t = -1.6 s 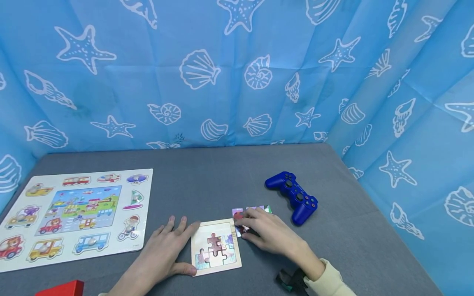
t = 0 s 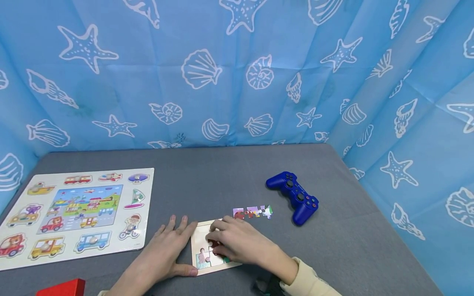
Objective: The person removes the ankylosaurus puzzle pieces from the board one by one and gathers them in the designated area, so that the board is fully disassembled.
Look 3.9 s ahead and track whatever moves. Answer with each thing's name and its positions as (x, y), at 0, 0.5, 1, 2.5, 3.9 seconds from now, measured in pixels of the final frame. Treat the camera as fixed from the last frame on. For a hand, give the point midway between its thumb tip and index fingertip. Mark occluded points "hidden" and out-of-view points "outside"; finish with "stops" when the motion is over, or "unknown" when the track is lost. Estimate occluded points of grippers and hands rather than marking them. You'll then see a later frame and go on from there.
dark red ankylosaurus body puzzle piece: (214, 243) (215, 243) (215, 243) (218, 246) (244, 226)
right hand: (214, 246) (215, 247) (215, 247) (218, 252) (245, 230)

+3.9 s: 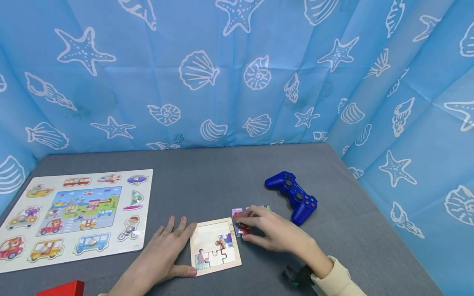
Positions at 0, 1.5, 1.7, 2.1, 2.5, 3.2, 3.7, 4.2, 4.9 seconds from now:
dark red ankylosaurus body puzzle piece: (243, 226) (256, 228) (256, 228) (256, 229) (256, 228) hidden hidden hidden hidden
right hand: (244, 230) (259, 231) (259, 230) (259, 231) (258, 230) (235, 238) (223, 246) stops

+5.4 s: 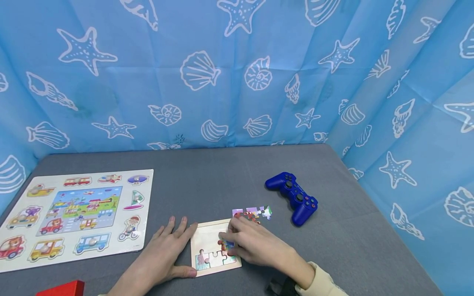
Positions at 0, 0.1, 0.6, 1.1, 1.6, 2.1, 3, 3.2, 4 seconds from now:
blue and orange ankylosaurus puzzle edge piece: (227, 244) (228, 244) (232, 242) (249, 232) (265, 227) (270, 225) (270, 224) (270, 224) hidden
right hand: (226, 247) (227, 247) (232, 243) (248, 236) (264, 228) (271, 227) (271, 227) (270, 227) (251, 229)

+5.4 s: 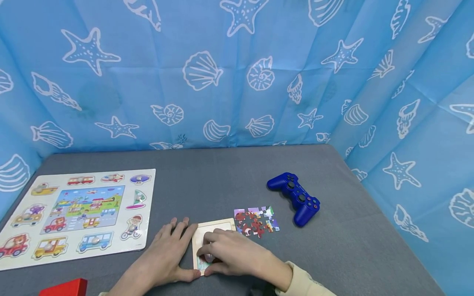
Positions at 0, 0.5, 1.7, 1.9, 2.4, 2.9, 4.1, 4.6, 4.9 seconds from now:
green and red ankylosaurus puzzle corner piece: (204, 261) (204, 262) (204, 263) (204, 263) (211, 256) (231, 249) (247, 248) stops
right hand: (206, 267) (207, 270) (205, 269) (204, 266) (213, 257) (234, 251) (246, 250) (242, 248) (230, 252)

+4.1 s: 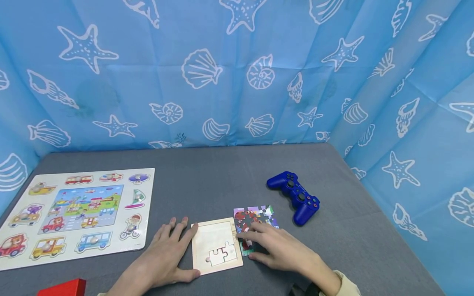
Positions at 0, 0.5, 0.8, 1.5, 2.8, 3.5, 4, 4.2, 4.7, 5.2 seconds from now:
red and green ankylosaurus puzzle edge piece: (217, 257) (217, 257) (217, 257) (214, 259) (216, 258) (221, 256) (238, 246) (244, 244) (255, 241) (262, 240)
right hand: (246, 249) (242, 248) (230, 252) (218, 265) (216, 263) (218, 261) (235, 252) (241, 250) (253, 247) (259, 245)

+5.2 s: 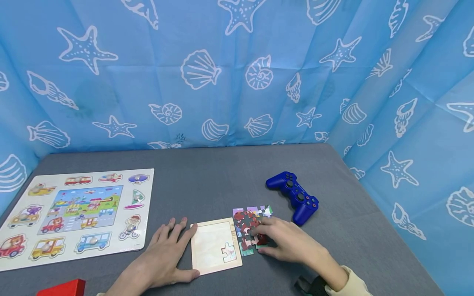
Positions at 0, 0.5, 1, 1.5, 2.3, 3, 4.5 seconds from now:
mostly green ankylosaurus puzzle corner piece: (229, 253) (229, 253) (229, 253) (229, 253) (229, 256) (230, 257) (241, 251)
right hand: (258, 244) (260, 247) (259, 248) (254, 241) (226, 261) (229, 262) (240, 255)

